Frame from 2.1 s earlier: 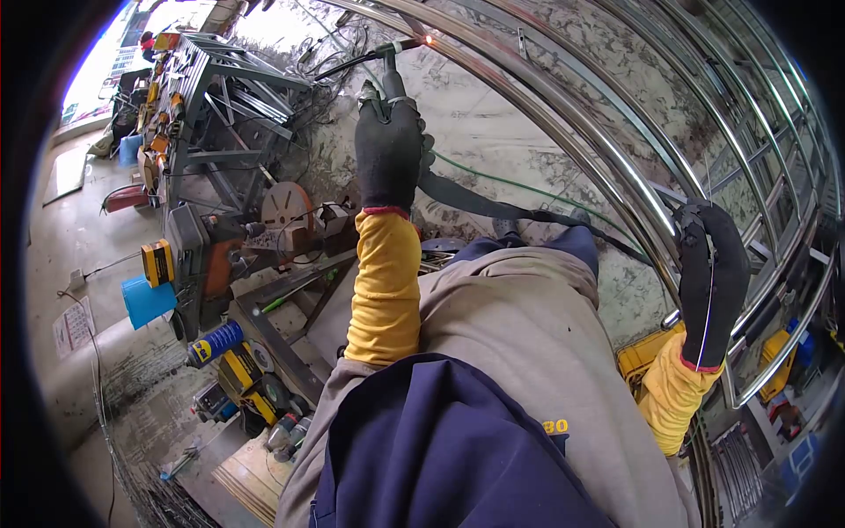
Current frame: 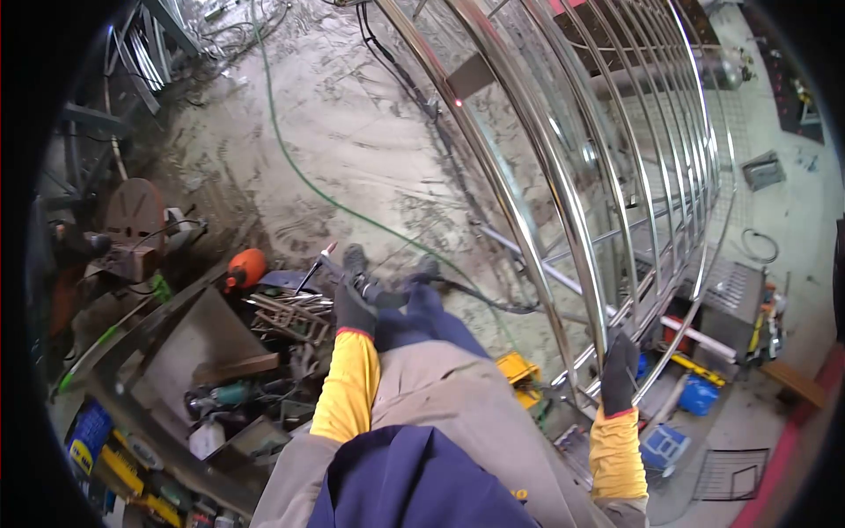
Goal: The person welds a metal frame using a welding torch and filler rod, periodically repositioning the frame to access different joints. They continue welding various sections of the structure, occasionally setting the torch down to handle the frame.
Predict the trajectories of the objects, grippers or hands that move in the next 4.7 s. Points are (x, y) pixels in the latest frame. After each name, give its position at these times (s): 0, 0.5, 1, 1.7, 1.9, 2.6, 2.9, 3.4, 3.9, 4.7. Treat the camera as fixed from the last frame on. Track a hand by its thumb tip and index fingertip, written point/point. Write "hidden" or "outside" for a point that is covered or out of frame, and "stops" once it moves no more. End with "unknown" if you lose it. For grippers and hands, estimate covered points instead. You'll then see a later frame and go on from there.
TIG welding torch: (346, 276) (348, 288) (349, 282) (348, 289) (346, 292) (325, 200) (379, 161) (398, 151) stops
left hand: (376, 286)/(364, 274) (351, 290)/(357, 291) (352, 284)/(359, 286) (350, 289)/(357, 291) (349, 291)/(357, 293) (332, 228)/(322, 215) (374, 202)/(370, 199) (393, 191)/(387, 185) (399, 205)/(376, 168) (395, 203)/(379, 179)
right hand: (618, 338)/(600, 331) (618, 339)/(598, 340) (617, 343)/(598, 350) (620, 339)/(602, 359) (621, 337)/(602, 359) (642, 353)/(626, 347) (639, 391)/(628, 379) stops

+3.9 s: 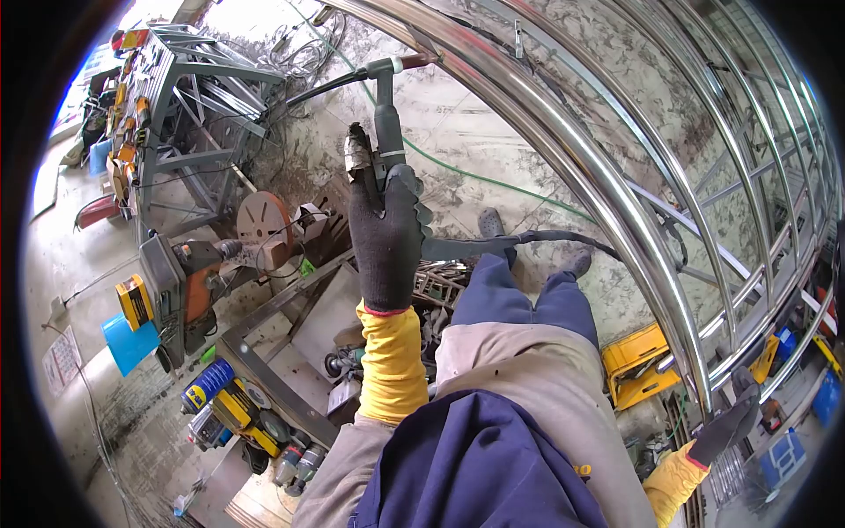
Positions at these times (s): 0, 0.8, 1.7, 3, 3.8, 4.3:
TIG welding torch: (388, 132) (388, 133) (388, 135) (348, 211) (795, 321) (791, 334)
left hand: (399, 179)/(377, 151) (397, 178)/(386, 158) (399, 180)/(397, 170) (379, 266)/(381, 220) (766, 352)/(749, 324) (768, 355)/(750, 337)
right hand: (751, 398)/(746, 376) (753, 397)/(747, 375) (750, 395)/(747, 373) (753, 389)/(758, 372) (723, 492)/(730, 477) (725, 451)/(732, 435)

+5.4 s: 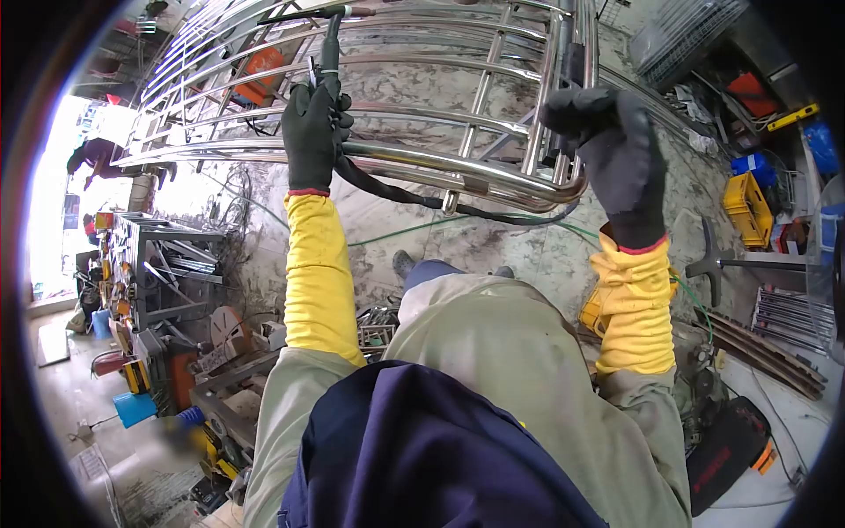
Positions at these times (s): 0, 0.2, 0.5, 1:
thin metal filler rod: hidden (514, 137) (581, 140) (541, 178)
right hand: (626, 105)/(578, 102) (626, 129)/(586, 122) (657, 158)/(611, 142) (522, 126)/(519, 121)

